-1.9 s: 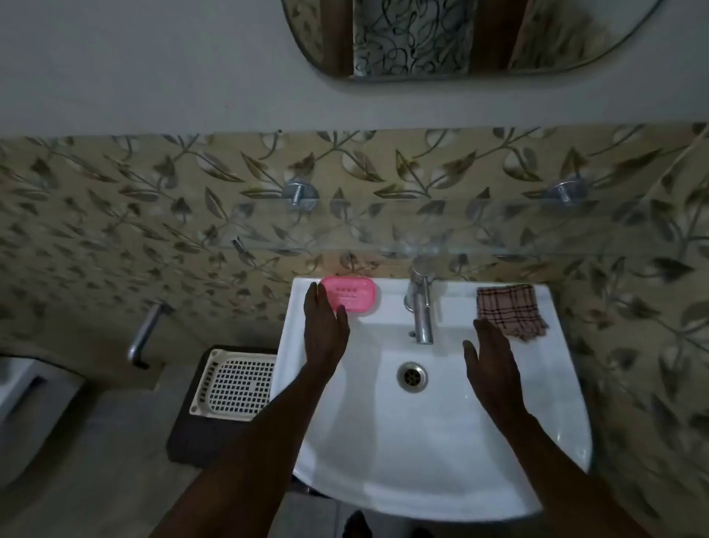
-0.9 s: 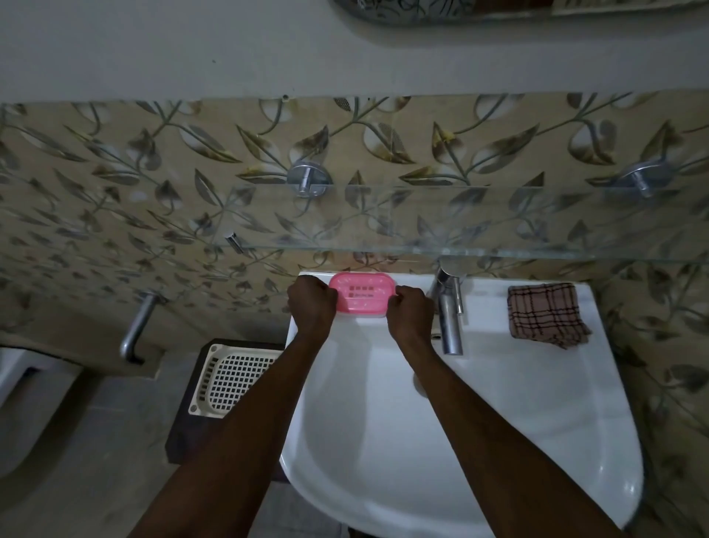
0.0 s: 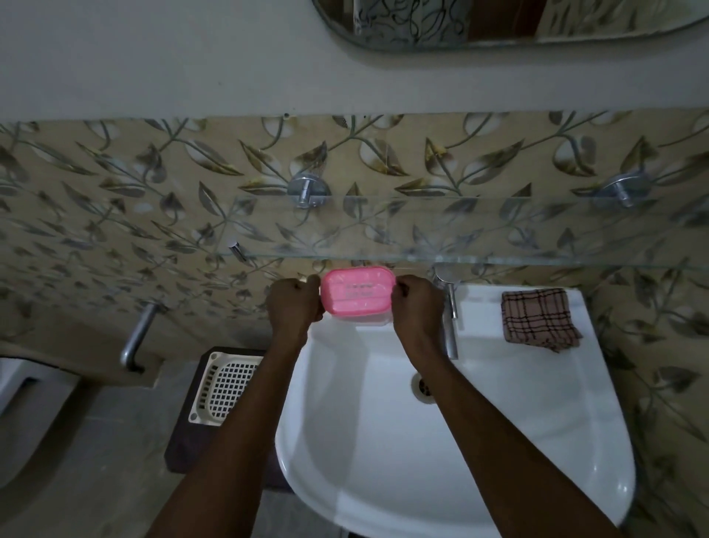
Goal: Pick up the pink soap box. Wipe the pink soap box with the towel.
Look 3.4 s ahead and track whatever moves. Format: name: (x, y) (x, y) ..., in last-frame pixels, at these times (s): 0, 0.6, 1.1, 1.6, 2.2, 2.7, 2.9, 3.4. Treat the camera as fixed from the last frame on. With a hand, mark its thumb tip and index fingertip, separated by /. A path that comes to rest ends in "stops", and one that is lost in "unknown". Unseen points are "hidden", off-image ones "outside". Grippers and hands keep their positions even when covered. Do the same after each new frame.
pink soap box: (358, 292) (390, 388) (397, 408) (396, 402) (390, 389) (411, 385) (411, 388) (410, 398)
plaid towel: (538, 318) (538, 318) (531, 313) (532, 310) (540, 375) (472, 395) (441, 380) (409, 385)
left hand: (313, 284)/(318, 301) (376, 351)/(413, 384) (391, 381)/(425, 406) (384, 371)/(422, 398) (375, 358)/(411, 379) (395, 352)/(435, 375) (412, 353)/(444, 372) (418, 363)/(439, 393)
right hand: (405, 288)/(395, 290) (461, 363)/(457, 372) (524, 342)/(524, 320) (533, 327)/(526, 316) (558, 334)/(523, 354) (473, 389)/(474, 364) (434, 376)/(428, 356) (427, 408)/(408, 390)

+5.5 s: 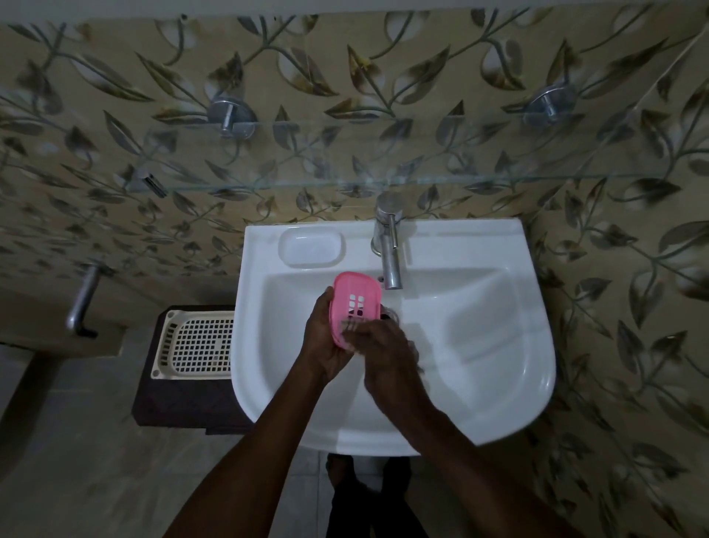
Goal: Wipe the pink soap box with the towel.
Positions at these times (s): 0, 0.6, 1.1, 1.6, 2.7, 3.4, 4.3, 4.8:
pink soap box: (356, 307) (358, 307) (361, 308) (357, 321) (354, 321) (369, 324) (364, 332) (351, 310)
plaid towel: (352, 328) (367, 367) (345, 327) hidden (389, 306) (402, 319) (374, 306) (385, 313)
left hand: (331, 294)/(366, 300) (339, 287)/(371, 297) (340, 293)/(371, 304) (338, 301)/(365, 304) (353, 297)/(370, 301) (342, 288)/(377, 300) (345, 297)/(384, 299) (332, 279)/(369, 291)
right hand: (376, 348)/(354, 331) (375, 359)/(350, 340) (375, 347)/(345, 335) (375, 318)/(372, 316) (409, 293)/(395, 268) (399, 325)/(391, 310) (373, 308)/(373, 297) (366, 342)/(343, 338)

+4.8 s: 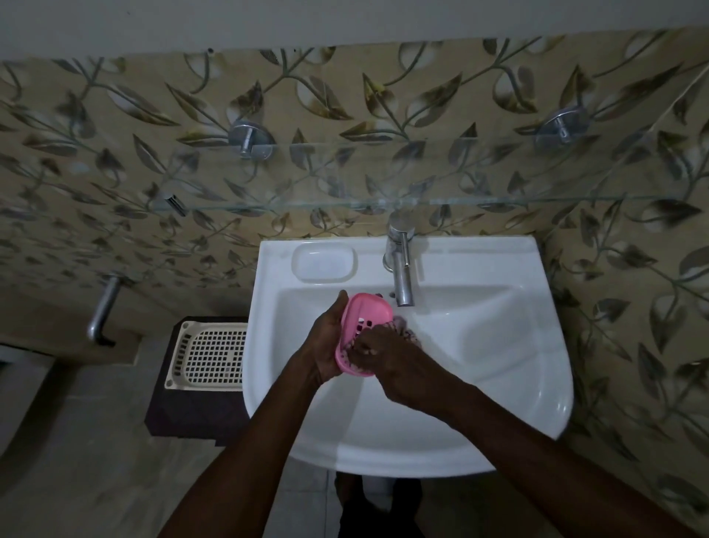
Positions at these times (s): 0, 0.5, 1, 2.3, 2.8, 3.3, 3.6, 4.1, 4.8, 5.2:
pink soap box: (362, 326) (363, 319) (371, 328) (357, 334) (353, 353) (356, 319) (351, 298) (341, 344) (341, 308) (330, 304)
plaid towel: (397, 331) (378, 418) (400, 371) (413, 350) (377, 333) (376, 350) (368, 357) (373, 323) (362, 367) (383, 315)
left hand: (344, 295)/(381, 308) (337, 287)/(370, 290) (354, 288)/(378, 303) (328, 280)/(384, 300) (366, 327)/(374, 309) (359, 298)/(367, 289) (340, 286)/(342, 278) (356, 321)/(357, 333) (324, 301)/(341, 308) (372, 294)/(288, 295)
right hand: (377, 359)/(354, 355) (375, 362)/(356, 349) (401, 324)/(397, 321) (409, 348)/(408, 328) (378, 308)/(363, 288) (383, 311)/(388, 322) (377, 322)/(367, 342) (373, 313)/(379, 296) (367, 329)/(367, 348) (368, 330)/(370, 334)

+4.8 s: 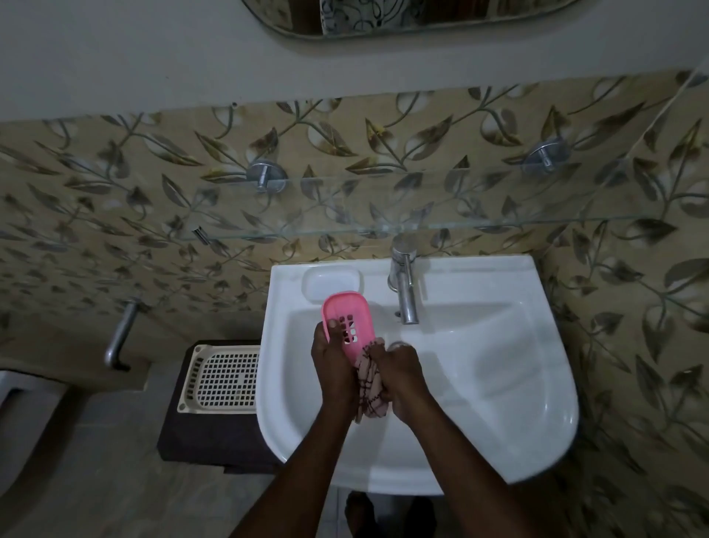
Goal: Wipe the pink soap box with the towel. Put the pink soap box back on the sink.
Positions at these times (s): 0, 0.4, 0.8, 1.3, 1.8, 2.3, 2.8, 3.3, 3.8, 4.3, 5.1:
pink soap box: (349, 326) (340, 323) (340, 343) (334, 322) (336, 347) (338, 326) (350, 335) (380, 359) (447, 337) (474, 279) (467, 282)
plaid towel: (371, 383) (389, 332) (375, 355) (345, 320) (350, 308) (353, 400) (381, 369) (419, 397) (453, 397) (473, 393) (464, 361)
left hand: (334, 320)/(349, 327) (378, 313)/(300, 315) (318, 320)/(349, 326) (332, 331)/(348, 319) (326, 320)/(349, 325) (321, 319)/(325, 306) (350, 342)/(351, 326) (393, 367)/(383, 356) (435, 348)/(435, 358) (437, 274)/(442, 277) (476, 365)/(470, 333)
right hand: (374, 346)/(375, 364) (376, 347)/(377, 351) (386, 347)/(382, 343) (338, 332)/(347, 327) (355, 317)/(345, 305) (359, 347)/(355, 369) (377, 324)/(381, 338) (401, 332)/(400, 358) (448, 354)/(454, 359) (486, 381)/(467, 371) (475, 360)/(456, 342)

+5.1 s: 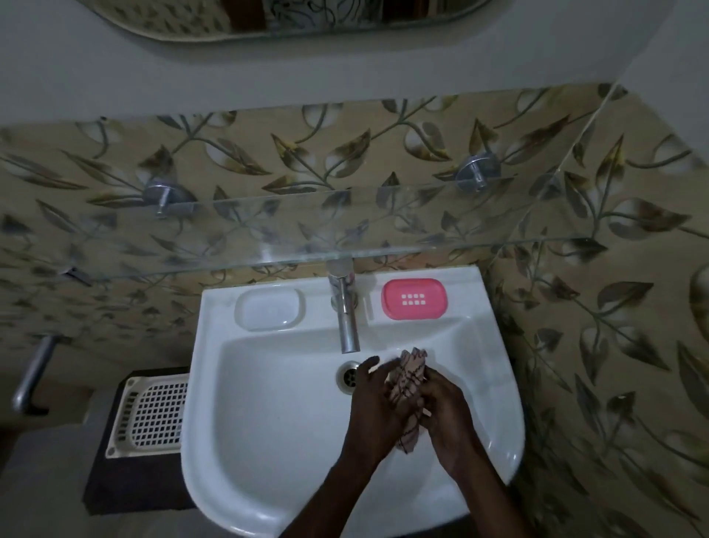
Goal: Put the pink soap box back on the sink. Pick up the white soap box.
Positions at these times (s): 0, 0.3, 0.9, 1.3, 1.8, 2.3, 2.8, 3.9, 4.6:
plaid towel: (407, 390) (375, 416) (344, 412) (342, 407) (347, 396) (336, 399) (387, 437) (366, 381) (375, 390)
white soap box: (269, 308) (269, 308) (269, 308) (269, 308) (269, 308) (269, 308) (269, 308) (300, 359) (300, 376)
left hand: (418, 395)/(411, 361) (362, 393)/(365, 392) (331, 403)/(328, 375) (329, 386)/(322, 378) (318, 386)/(328, 373) (317, 375)/(319, 385) (232, 303)/(216, 308) (286, 363)/(285, 351) (272, 406)/(278, 359)
right hand: (419, 387)/(399, 369) (381, 388)/(392, 360) (360, 392)/(359, 379) (352, 389)/(353, 376) (360, 389)/(369, 363) (364, 437)/(362, 405) (400, 400)/(394, 393) (379, 364)/(366, 362) (384, 372)/(377, 359)

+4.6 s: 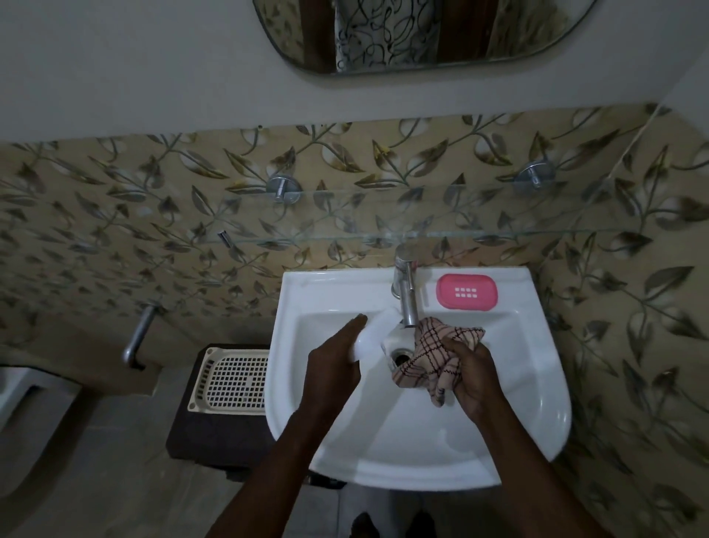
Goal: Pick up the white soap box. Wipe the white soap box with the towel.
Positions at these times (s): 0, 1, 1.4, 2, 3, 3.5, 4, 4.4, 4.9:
plaid towel: (434, 357) (380, 364) (383, 363) (410, 347) (417, 350) (409, 382) (406, 328) (433, 366) (371, 346)
white soap box: (374, 335) (354, 361) (355, 359) (381, 357) (407, 325) (385, 363) (382, 356) (366, 344) (358, 328)
left hand: (351, 356)/(359, 317) (361, 328)/(389, 347) (378, 335)/(394, 352) (389, 327)/(398, 339) (371, 309)/(380, 309) (394, 328)/(415, 335) (376, 328)/(389, 316) (366, 336)/(367, 321) (368, 341)/(366, 347)
right hand: (443, 341)/(436, 333) (380, 375)/(381, 333) (401, 392)/(368, 368) (391, 367)/(377, 375) (408, 332)/(404, 329) (386, 400)/(373, 402) (387, 340)/(387, 335) (449, 323)/(425, 315) (384, 343)/(372, 318)

